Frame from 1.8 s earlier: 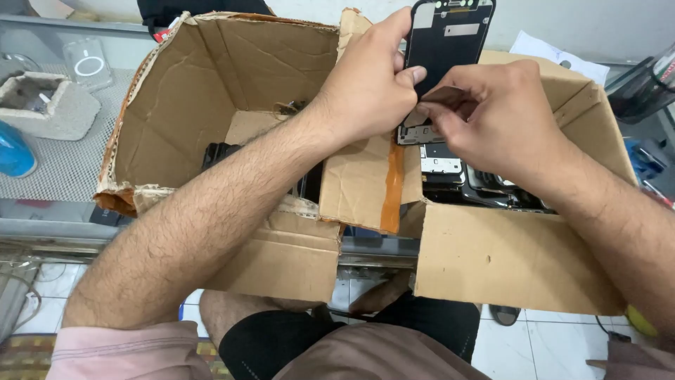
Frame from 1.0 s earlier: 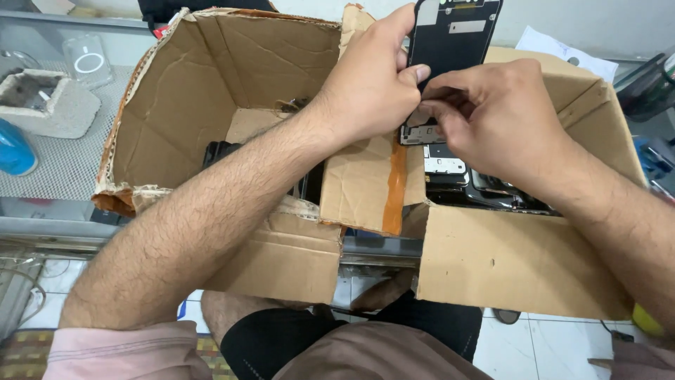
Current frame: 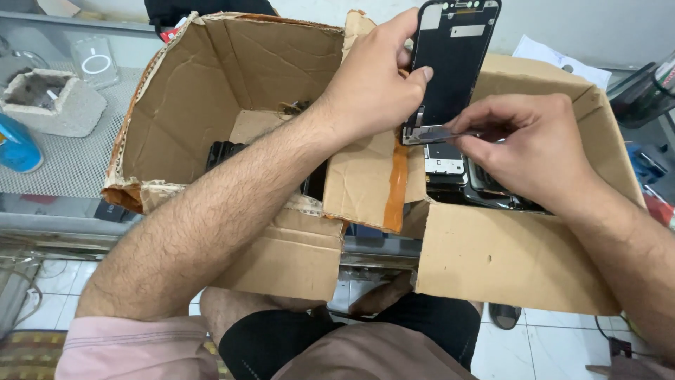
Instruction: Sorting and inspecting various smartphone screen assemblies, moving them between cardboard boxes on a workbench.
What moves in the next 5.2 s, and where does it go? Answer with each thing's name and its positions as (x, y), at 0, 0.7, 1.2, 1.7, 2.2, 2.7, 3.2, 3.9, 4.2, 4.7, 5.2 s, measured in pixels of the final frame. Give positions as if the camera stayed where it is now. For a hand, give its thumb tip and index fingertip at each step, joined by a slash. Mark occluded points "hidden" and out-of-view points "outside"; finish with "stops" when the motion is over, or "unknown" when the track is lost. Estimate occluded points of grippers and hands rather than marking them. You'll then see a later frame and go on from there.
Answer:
black-backed phone screen assembly: (448, 70) (450, 66) (566, 92) (553, 155) stops
blue-backed phone screen assembly: hidden hidden hidden hidden hidden (314, 181) (314, 181) (331, 184) (319, 190) (319, 176) outside
thin metal pry tool: (448, 134) (530, 70) (638, 73) (595, 124) (572, 180) hidden hidden hidden (594, 223) (600, 220) (596, 71)
left hand: (422, 71)/(451, 36) (428, 70)/(445, 41) (427, 112)/(417, 59) (361, 161)/(355, 125) (341, 155)/(332, 124) (255, 199)/(254, 207) (249, 189)/(245, 198) (323, 163)/(318, 158) (308, 173)/(323, 158) (321, 155)/(304, 142) (329, 15)/(345, 21)
right hand: (458, 135)/(450, 128) (494, 87)/(511, 92) (592, 91)/(589, 107) (598, 139)/(615, 159) (543, 185)/(542, 180) unknown

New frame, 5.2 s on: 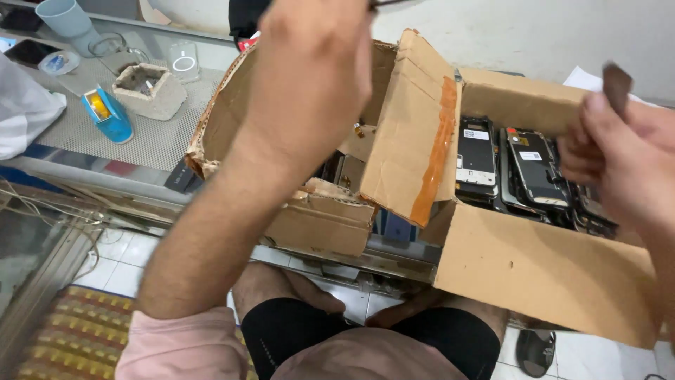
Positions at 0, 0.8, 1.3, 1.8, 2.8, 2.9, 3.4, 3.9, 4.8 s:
blue-backed phone screen assembly: (388, 3) (480, 65) (434, 96) (463, 90) (491, 93) stops
thin metal pry tool: (616, 90) (594, 33) (613, 29) (570, 52) (495, 122) (478, 132) hidden hidden hidden
left hand: (374, 23)/(385, 27) (438, 102)/(446, 80) (440, 37)/(453, 46) (512, 43)/(499, 22) (484, 80)/(488, 63) (485, 81)/(488, 64) (484, 86)/(481, 77) stops
right hand: (586, 94)/(590, 142) (506, 79)/(565, 76) (517, 83)/(579, 68) (495, 114)/(553, 99) (516, 122)/(499, 117) (500, 134)/(483, 125) (473, 135)/(466, 137) (480, 130)/(460, 138) (461, 141)/(461, 138)

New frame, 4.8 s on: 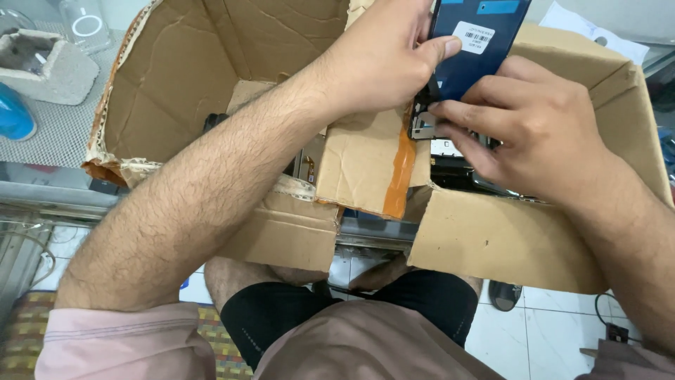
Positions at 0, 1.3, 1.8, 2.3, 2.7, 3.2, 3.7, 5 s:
left hand: (457, 42)/(451, 36) (454, 41)/(441, 45) (455, 40)/(454, 39) (454, 42)/(439, 47) (454, 40)/(443, 45) (454, 39)/(453, 40) (453, 39)/(444, 44) (454, 40)/(475, 1)

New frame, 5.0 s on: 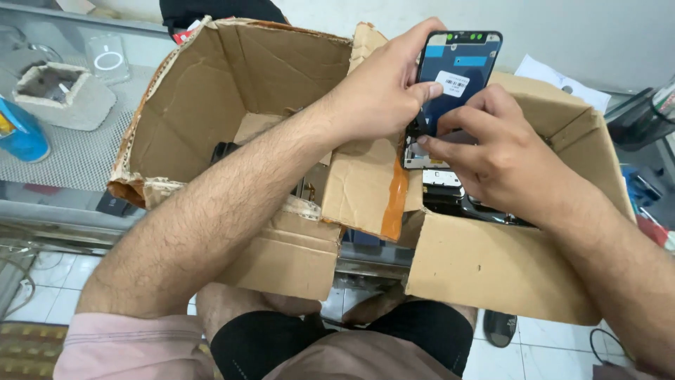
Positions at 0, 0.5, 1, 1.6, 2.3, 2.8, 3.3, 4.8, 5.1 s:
right hand: (432, 151)/(422, 140) (440, 147)/(423, 140) (436, 154)/(423, 142) (434, 157)/(423, 143) (439, 154)/(421, 145) (445, 143)/(425, 145) stops

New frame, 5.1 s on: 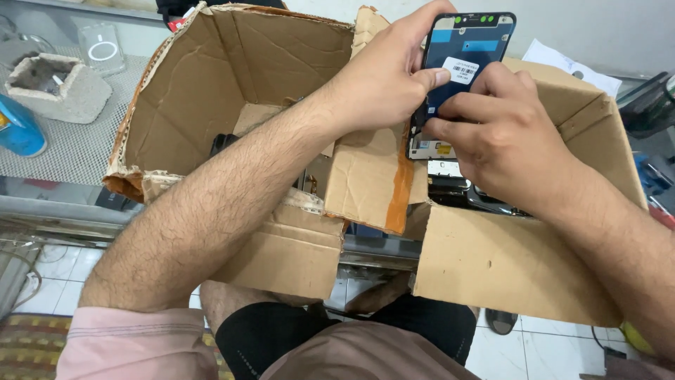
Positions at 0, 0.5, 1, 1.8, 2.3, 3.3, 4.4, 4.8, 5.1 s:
blue-backed phone screen assembly: (458, 84) (457, 84) (456, 84) (457, 84) (458, 84) (458, 83) (533, 85) (594, 137) (515, 206)
thin metal pry tool: hidden hidden hidden hidden hidden hidden (640, 76) outside (586, 205)
left hand: (446, 74)/(467, 34) (445, 73)/(468, 22) (447, 73)/(471, 23) (447, 72)/(471, 23) (445, 72)/(472, 21) (445, 71)/(471, 24) (469, 64)/(448, 34) (459, 86)/(454, 49) (459, 93)/(454, 58)
right hand: (456, 125)/(426, 127) (454, 126)/(426, 129) (450, 128)/(425, 131) (447, 129)/(425, 133) (460, 126)/(426, 133) (460, 123)/(429, 132) (565, 92)/(569, 100) (615, 137)/(618, 130) (550, 214)/(542, 199)

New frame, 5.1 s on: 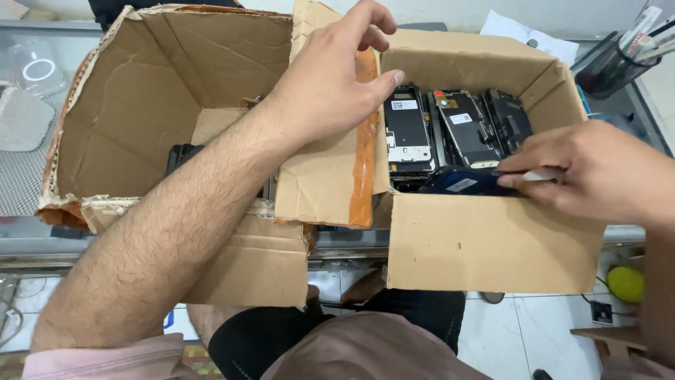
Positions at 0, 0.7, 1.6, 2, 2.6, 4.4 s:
blue-backed phone screen assembly: (475, 184) (441, 191) (441, 191) (441, 191) (441, 191) hidden
thin metal pry tool: (542, 175) (519, 195) (506, 252) (505, 248) (511, 246) (594, 178)
left hand: (400, 76)/(390, 40) (385, 73)/(390, 46) (309, 154)/(320, 133) (320, 151)/(331, 141) (305, 144)/(313, 143) outside
right hand: (509, 188)/(501, 174) (476, 192)/(488, 172) (474, 207)/(489, 191) (472, 204)/(490, 190) (478, 205)/(490, 191) (490, 161)/(510, 110)

